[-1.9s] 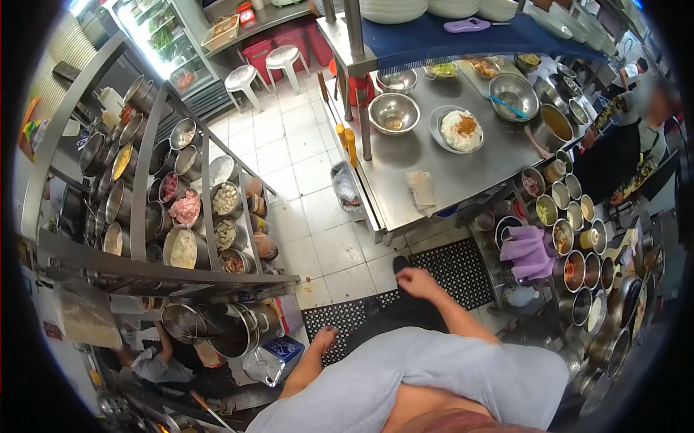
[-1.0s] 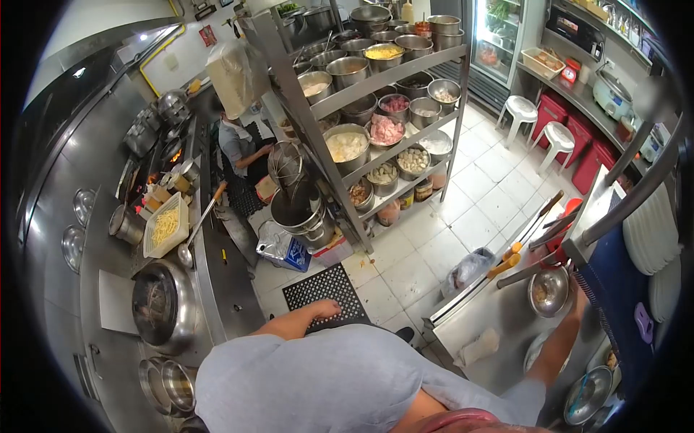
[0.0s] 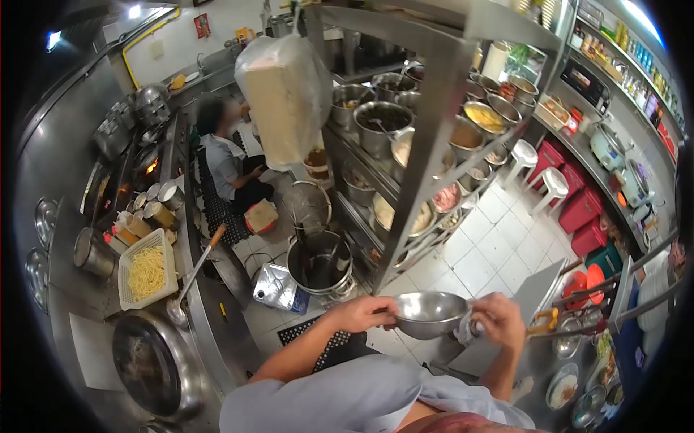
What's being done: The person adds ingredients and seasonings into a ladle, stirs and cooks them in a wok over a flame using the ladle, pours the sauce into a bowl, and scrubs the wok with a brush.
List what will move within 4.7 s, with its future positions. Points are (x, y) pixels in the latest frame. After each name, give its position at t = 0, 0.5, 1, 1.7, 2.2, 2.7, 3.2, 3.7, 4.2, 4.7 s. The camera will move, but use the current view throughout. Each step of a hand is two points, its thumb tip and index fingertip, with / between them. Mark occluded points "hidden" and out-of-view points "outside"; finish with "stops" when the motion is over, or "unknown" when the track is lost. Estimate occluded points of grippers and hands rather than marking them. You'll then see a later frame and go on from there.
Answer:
small steel mixing bowl: (429, 314) (331, 235) (324, 200) (308, 197) (312, 193) (333, 176) (337, 192) (328, 196) (323, 194) (329, 190)
steel serving spoon: hidden (383, 130) (389, 131) hidden hidden (333, 155) (370, 124) stops
left hand: (394, 321)/(397, 320) (323, 272)/(317, 265) (311, 237)/(305, 226) (297, 229)/(292, 220) (296, 228)/(292, 217) (313, 206)/(306, 196) (309, 229)/(310, 215) (305, 234)/(303, 220) (305, 232)/(300, 218) (304, 226)/(302, 212)
right hand: (473, 315)/(473, 308) (428, 116)/(423, 105) (408, 126)/(402, 116) (399, 124)/(394, 117) (400, 106)/(399, 102) (350, 146)/(345, 146) (417, 92)/(415, 87) (443, 119)/(443, 114) (439, 118)/(440, 117) (427, 105)/(428, 101)

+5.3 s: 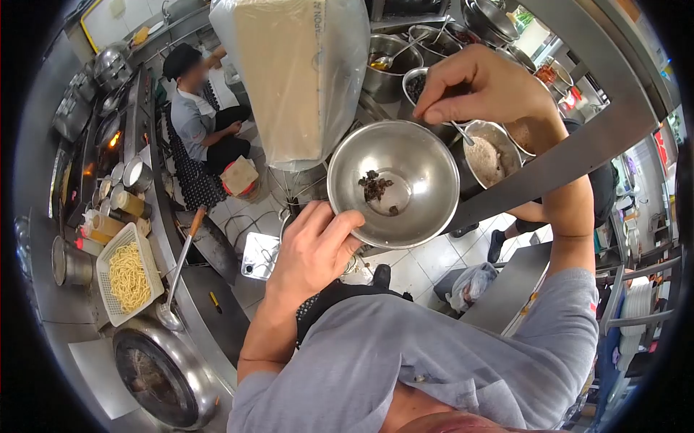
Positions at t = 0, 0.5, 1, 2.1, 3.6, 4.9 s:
small steel mixing bowl: (394, 184) (393, 185) (327, 269) outside outside outside
left hand: (360, 235)/(355, 221) (354, 242)/(355, 223) (337, 310)/(326, 304) outside outside outside
right hand: (431, 133)/(416, 122) (435, 146)/(412, 143) (561, 243)/(557, 252) outside outside outside

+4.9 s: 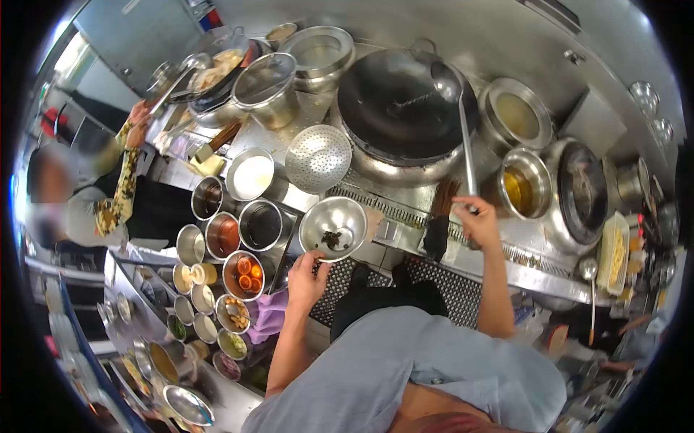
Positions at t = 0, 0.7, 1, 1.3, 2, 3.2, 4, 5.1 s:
small steel mixing bowl: (333, 228) (386, 249) (356, 252) (326, 251) (343, 240) (356, 218) stops
long steel ladle with dark wooden grip: (465, 146) (448, 149) (441, 149) (440, 153) (440, 153) (433, 145) (405, 143) (398, 137)
left hand: (329, 264)/(322, 257) (394, 281)/(384, 274) (366, 285)/(358, 278) (326, 284)/(321, 279) (367, 263)/(358, 265) (366, 246)/(359, 239) (347, 238)/(342, 226) (311, 119)/(309, 124)
right hand: (457, 211)/(456, 203) (459, 204)/(457, 198) (453, 205)/(454, 191) (494, 172)/(499, 157) (527, 130)/(527, 128) (444, 196)/(452, 168) (420, 176)/(417, 159) (453, 206)/(436, 179)

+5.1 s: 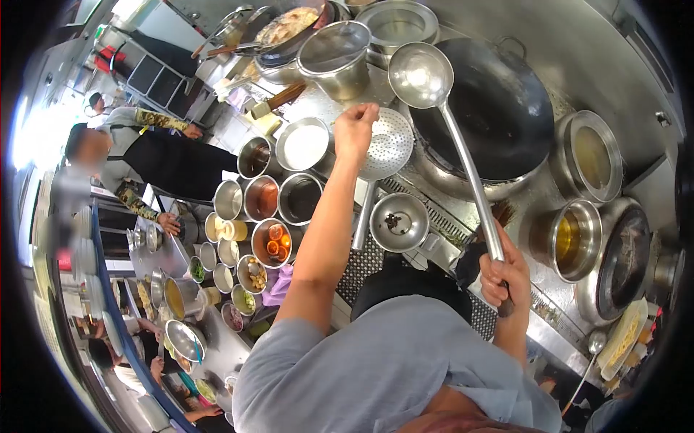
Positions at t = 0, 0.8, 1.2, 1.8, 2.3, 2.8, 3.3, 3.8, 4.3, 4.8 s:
long steel ladle with dark wooden grip: (464, 157) (457, 179) (560, 203) (544, 173) (496, 162) (476, 162) (476, 115) (422, 38) (410, 31) (453, 36)
left hand: (374, 108)/(372, 111) (346, 126)/(346, 128) (347, 183)/(349, 180) (334, 249)/(335, 252) (324, 326)/(323, 325) (313, 350)/(315, 346) (338, 344)/(338, 343) (361, 348)/(360, 350) (359, 355)/(358, 356) (339, 346)/(337, 347)
right hand: (495, 263)/(489, 220) (485, 286)/(483, 238) (545, 276)/(557, 246) (538, 253)/(548, 219) (480, 239)/(497, 206) (466, 229)/(482, 197) (475, 185)/(486, 150) (429, 64)/(429, 64) (414, 29)/(419, 32) (472, 41)/(473, 49)

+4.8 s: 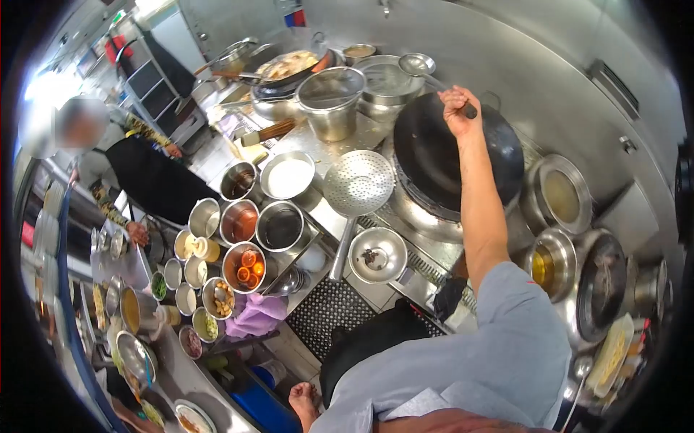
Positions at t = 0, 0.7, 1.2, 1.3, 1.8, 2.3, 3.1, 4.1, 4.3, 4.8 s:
small steel mixing bowl: (377, 255) (377, 255) (377, 255) (377, 255) (378, 255) (473, 145) (281, 168) outside outside outside
long steel ladle with dark wooden grip: (439, 84) (487, 206) (453, 236) (427, 237) (490, 200) (524, 201) (495, 194) (482, 173) (479, 186) (469, 211)
left hand: (307, 384)/(305, 385) (277, 362)/(277, 366) (275, 385)/(277, 388) (282, 384)/(284, 387) (370, 281)/(370, 275) (452, 144)/(463, 149) (257, 234)/(282, 226) outside outside outside
right hand: (456, 86)/(456, 93) (481, 238)/(484, 233) (446, 308)/(454, 274) (439, 308)/(433, 274) (506, 271)/(492, 240) (541, 262)/(526, 237) (510, 249)/(510, 218) (460, 189)/(460, 175) (477, 210)/(478, 201) (451, 271)/(449, 256)

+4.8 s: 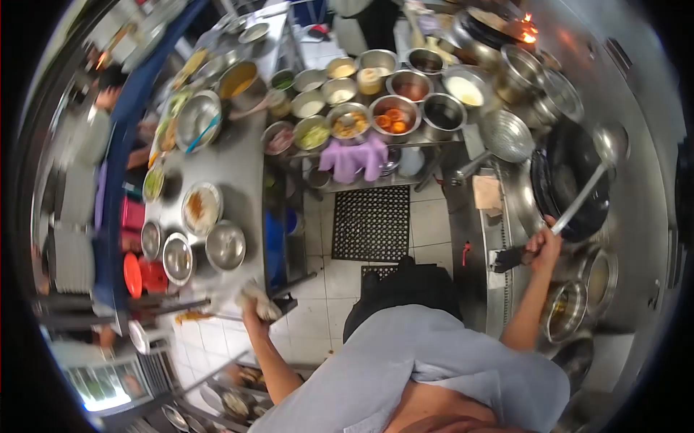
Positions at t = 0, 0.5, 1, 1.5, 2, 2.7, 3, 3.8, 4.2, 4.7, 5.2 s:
long steel ladle with dark wooden grip: (580, 198) (481, 154) (458, 148) (464, 135) (469, 129) (578, 205) (583, 217) (492, 138) (440, 110) (409, 109) (394, 82)
off-white cloth: (259, 302) (376, 225) (367, 179) (376, 174) (388, 169) (453, 186) (471, 207) (473, 133) (427, 121) (392, 130) (387, 98)
left hand: (253, 297)/(254, 288) (371, 224)/(385, 211) (361, 164)/(382, 172) (373, 162)/(389, 171) (388, 157)/(404, 165) (460, 166)/(466, 180) (482, 190)/(479, 206) (481, 122)/(480, 142) (435, 126)/(443, 120) (401, 129)/(406, 132) (394, 95)/(395, 98)
right hand: (545, 227)/(549, 219) (481, 204)/(480, 194) (457, 193)/(457, 187) (460, 186)/(461, 179) (465, 182)/(465, 176) (557, 230)/(556, 227) (559, 241)/(560, 236) (438, 168)/(442, 160) (413, 154)/(411, 150) (433, 63)/(434, 63) (434, 70)/(436, 71)

